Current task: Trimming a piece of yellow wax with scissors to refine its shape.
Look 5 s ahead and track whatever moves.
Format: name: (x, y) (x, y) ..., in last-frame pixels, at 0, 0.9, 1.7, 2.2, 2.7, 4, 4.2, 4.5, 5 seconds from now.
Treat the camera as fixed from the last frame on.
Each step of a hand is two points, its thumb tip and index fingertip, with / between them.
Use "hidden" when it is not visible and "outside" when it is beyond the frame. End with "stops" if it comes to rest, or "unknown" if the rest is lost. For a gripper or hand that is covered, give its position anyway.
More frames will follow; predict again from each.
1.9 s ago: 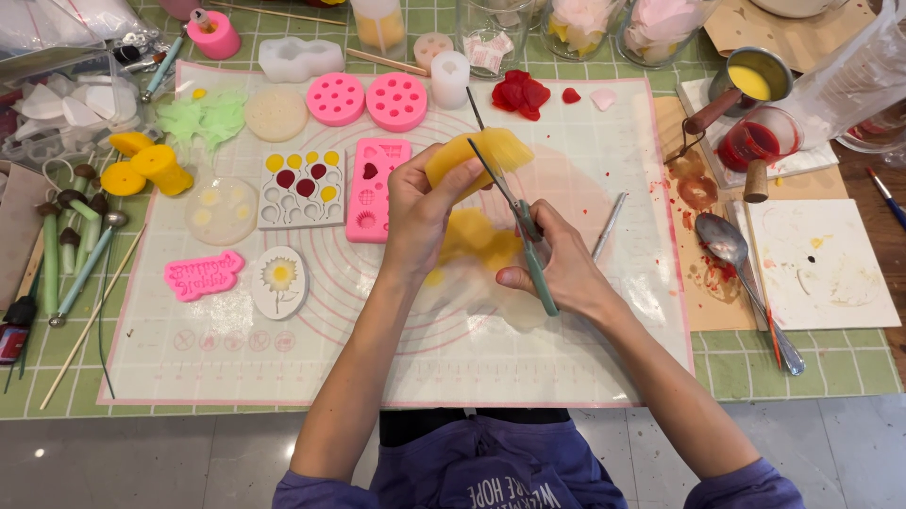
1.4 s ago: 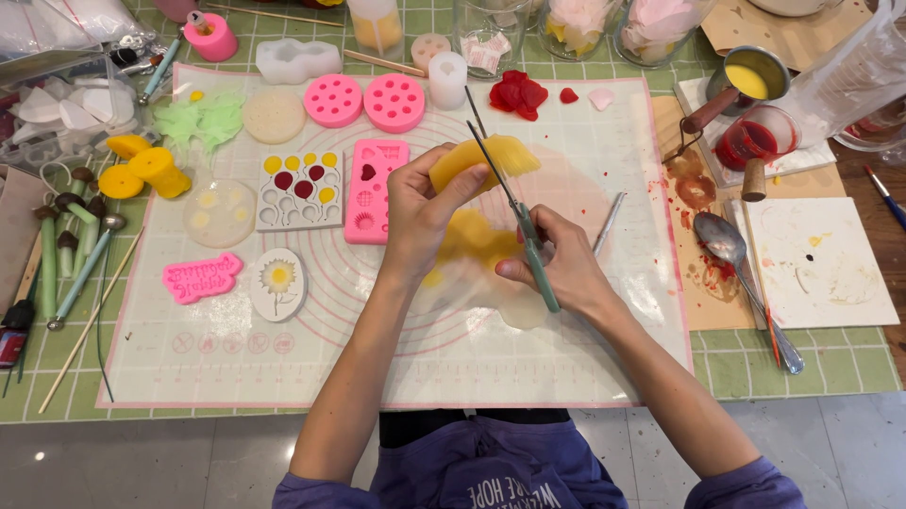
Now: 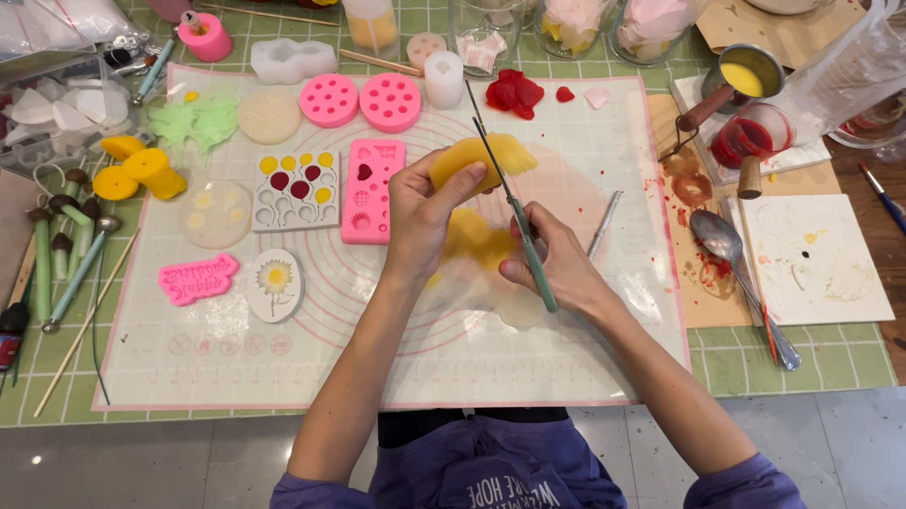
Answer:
right hand: (496, 270)/(518, 234) (490, 272)/(525, 237) (499, 258)/(537, 257) (496, 268)/(521, 243) (492, 275)/(522, 228) (498, 258)/(536, 258) (498, 257)/(539, 260) (500, 257)/(533, 260) (492, 272)/(526, 235)

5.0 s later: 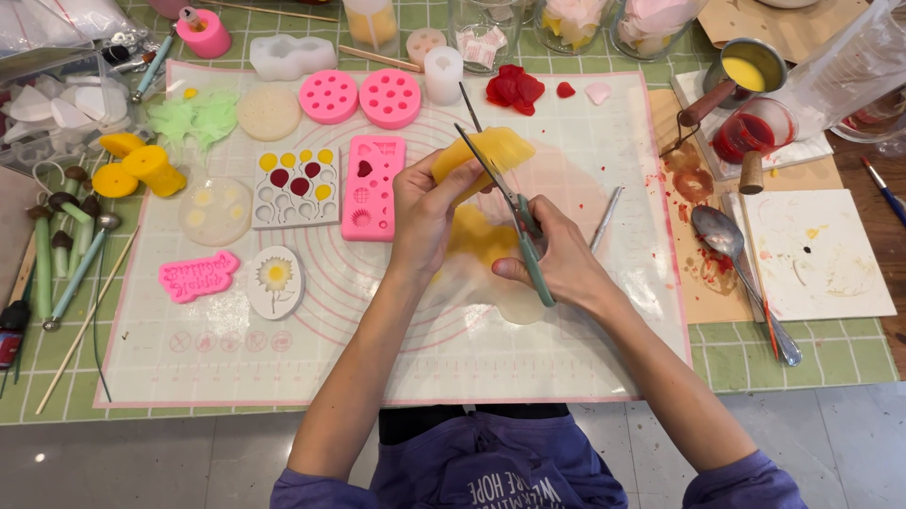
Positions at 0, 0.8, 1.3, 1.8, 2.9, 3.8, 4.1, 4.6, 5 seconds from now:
right hand: (491, 270)/(524, 232) (487, 285)/(521, 226) (486, 279)/(521, 231) (491, 270)/(530, 248) (492, 274)/(522, 245) (483, 289)/(523, 232) (484, 282)/(522, 231) (488, 269)/(529, 247) (492, 263)/(536, 255)

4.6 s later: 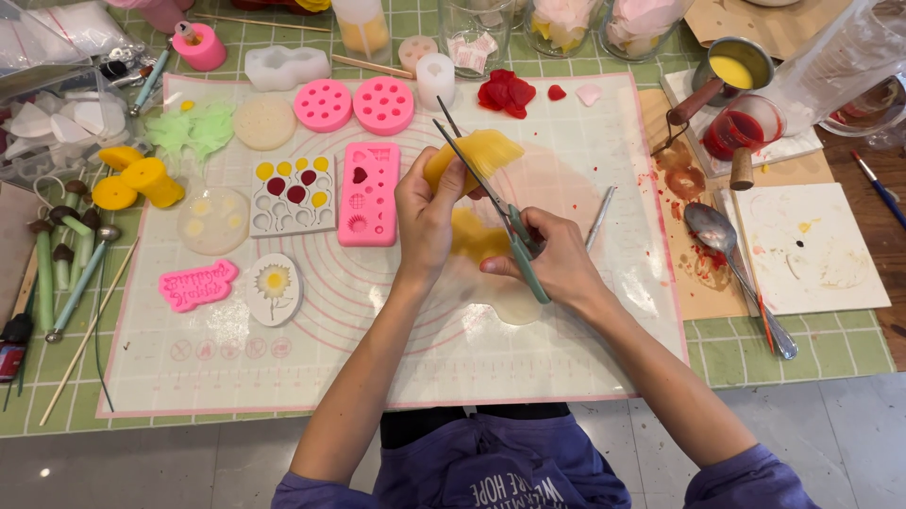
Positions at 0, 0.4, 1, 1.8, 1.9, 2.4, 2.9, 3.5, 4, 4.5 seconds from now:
yellow wax strip: (473, 156) (471, 155) (473, 154) (478, 156) (478, 156) (477, 154) (471, 151) (454, 145) (523, 182) (519, 179)
green-handled scissors: (504, 212) (505, 211) (502, 211) (504, 211) (504, 211) (506, 206) (505, 207) (583, 171) (627, 162) (627, 161)
left hand: (457, 157)/(471, 167) (455, 156)/(469, 168) (458, 157)/(470, 165) (464, 160)/(475, 171) (464, 160)/(475, 171) (463, 158)/(474, 172) (455, 154)/(471, 164) (439, 150)/(458, 150) (512, 183)/(525, 190) (506, 179)/(520, 188)
right hand: (481, 271)/(522, 248) (485, 265)/(530, 256) (482, 280)/(516, 241) (480, 297)/(514, 227) (480, 298)/(513, 224) (480, 297)/(515, 218) (480, 296)/(514, 217) (514, 236)/(537, 204) (543, 208)/(564, 199) (550, 207)/(562, 202)

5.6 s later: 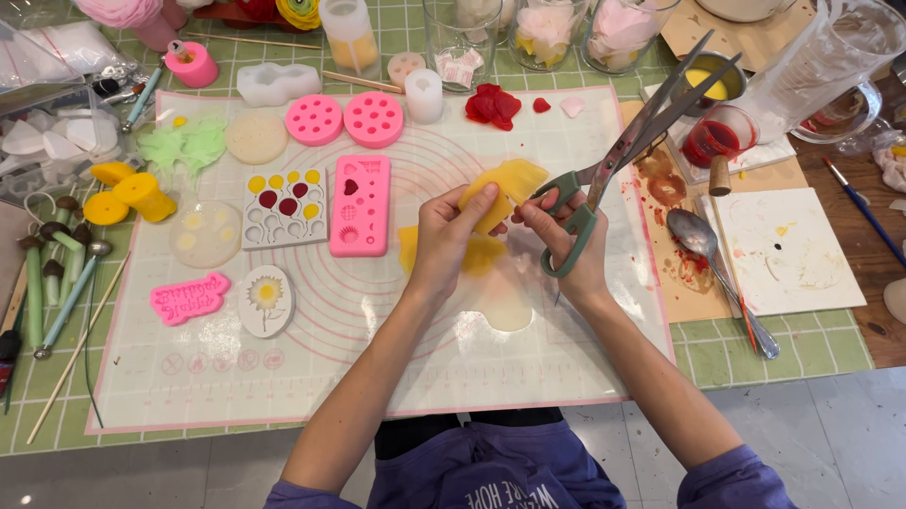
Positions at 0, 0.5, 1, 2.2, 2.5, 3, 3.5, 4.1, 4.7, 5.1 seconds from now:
yellow wax strip: (503, 189) (418, 136) (449, 157) (465, 165) stops
green-handled scissors: (603, 170) (521, 192) (494, 220) stops
left hand: (488, 188)/(505, 198) (401, 151)/(424, 149) (431, 166)/(442, 167) (453, 174)/(458, 176) (451, 173)/(458, 175) (450, 174)/(457, 173) (453, 172)/(463, 174) (456, 175)/(466, 178) (450, 185)/(465, 183) (461, 184)/(469, 180)
right hand: (529, 210)/(547, 208) (516, 234)/(513, 230) (482, 282)/(502, 242) (479, 281)/(505, 249) (481, 278)/(510, 256) (483, 267)/(520, 261) (480, 281)/(504, 246) (478, 292)/(510, 239) stops

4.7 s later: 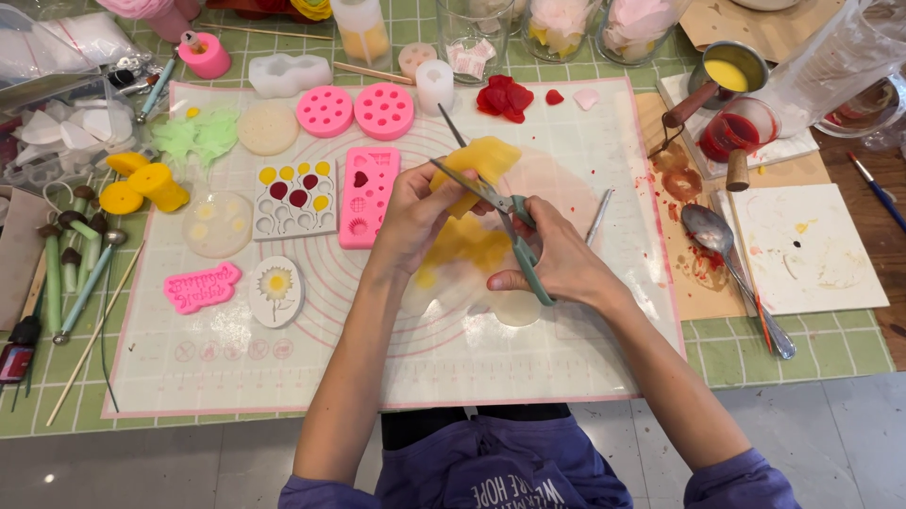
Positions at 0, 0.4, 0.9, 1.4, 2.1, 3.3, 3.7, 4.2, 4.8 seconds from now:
left hand: (461, 177)/(476, 176) (472, 176)/(480, 173) (465, 165)/(476, 165) (449, 153)/(463, 171) (448, 158)/(462, 174) (450, 157)/(467, 172) (468, 169)/(475, 170) (471, 164)/(476, 170) (480, 173)/(479, 172)
right hand: (488, 289)/(517, 226) (491, 292)/(520, 230) (493, 298)/(513, 227) (487, 294)/(515, 233) (484, 282)/(518, 246) (486, 282)/(515, 245) (489, 283)/(516, 240) (487, 291)/(507, 231) (489, 292)/(500, 221)

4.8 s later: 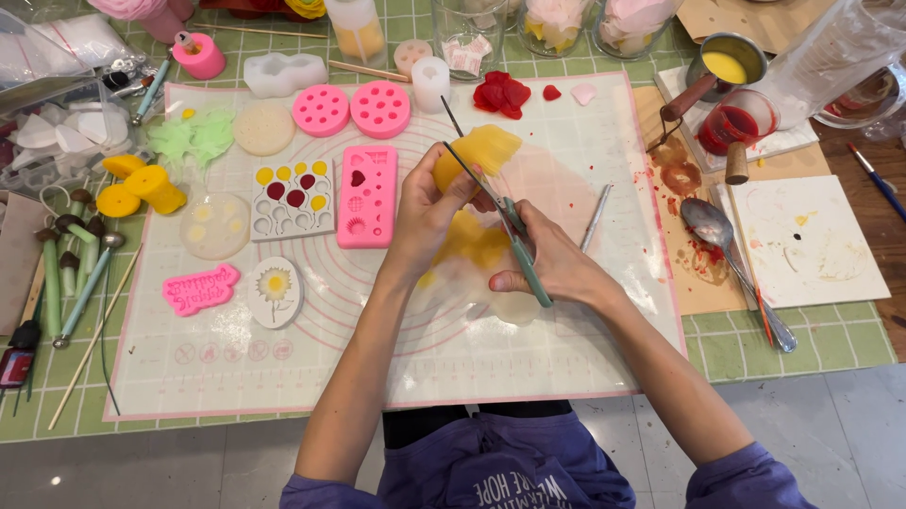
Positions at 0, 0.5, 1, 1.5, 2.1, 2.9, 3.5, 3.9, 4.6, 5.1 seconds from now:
left hand: (474, 171)/(473, 169) (474, 167)/(468, 168) (445, 155)/(456, 169) (451, 160)/(461, 171) (441, 152)/(462, 169) (444, 154)/(456, 172) (462, 162)/(462, 171) (433, 157)/(445, 176) (444, 156)/(455, 177) (440, 156)/(458, 168)
right hand: (486, 289)/(497, 217) (486, 292)/(507, 229) (483, 293)/(507, 228) (481, 288)/(510, 232) (485, 272)/(513, 247) (485, 281)/(513, 245) (483, 294)/(511, 237) (481, 294)/(509, 231) (482, 296)/(509, 240) (483, 277)/(512, 252)

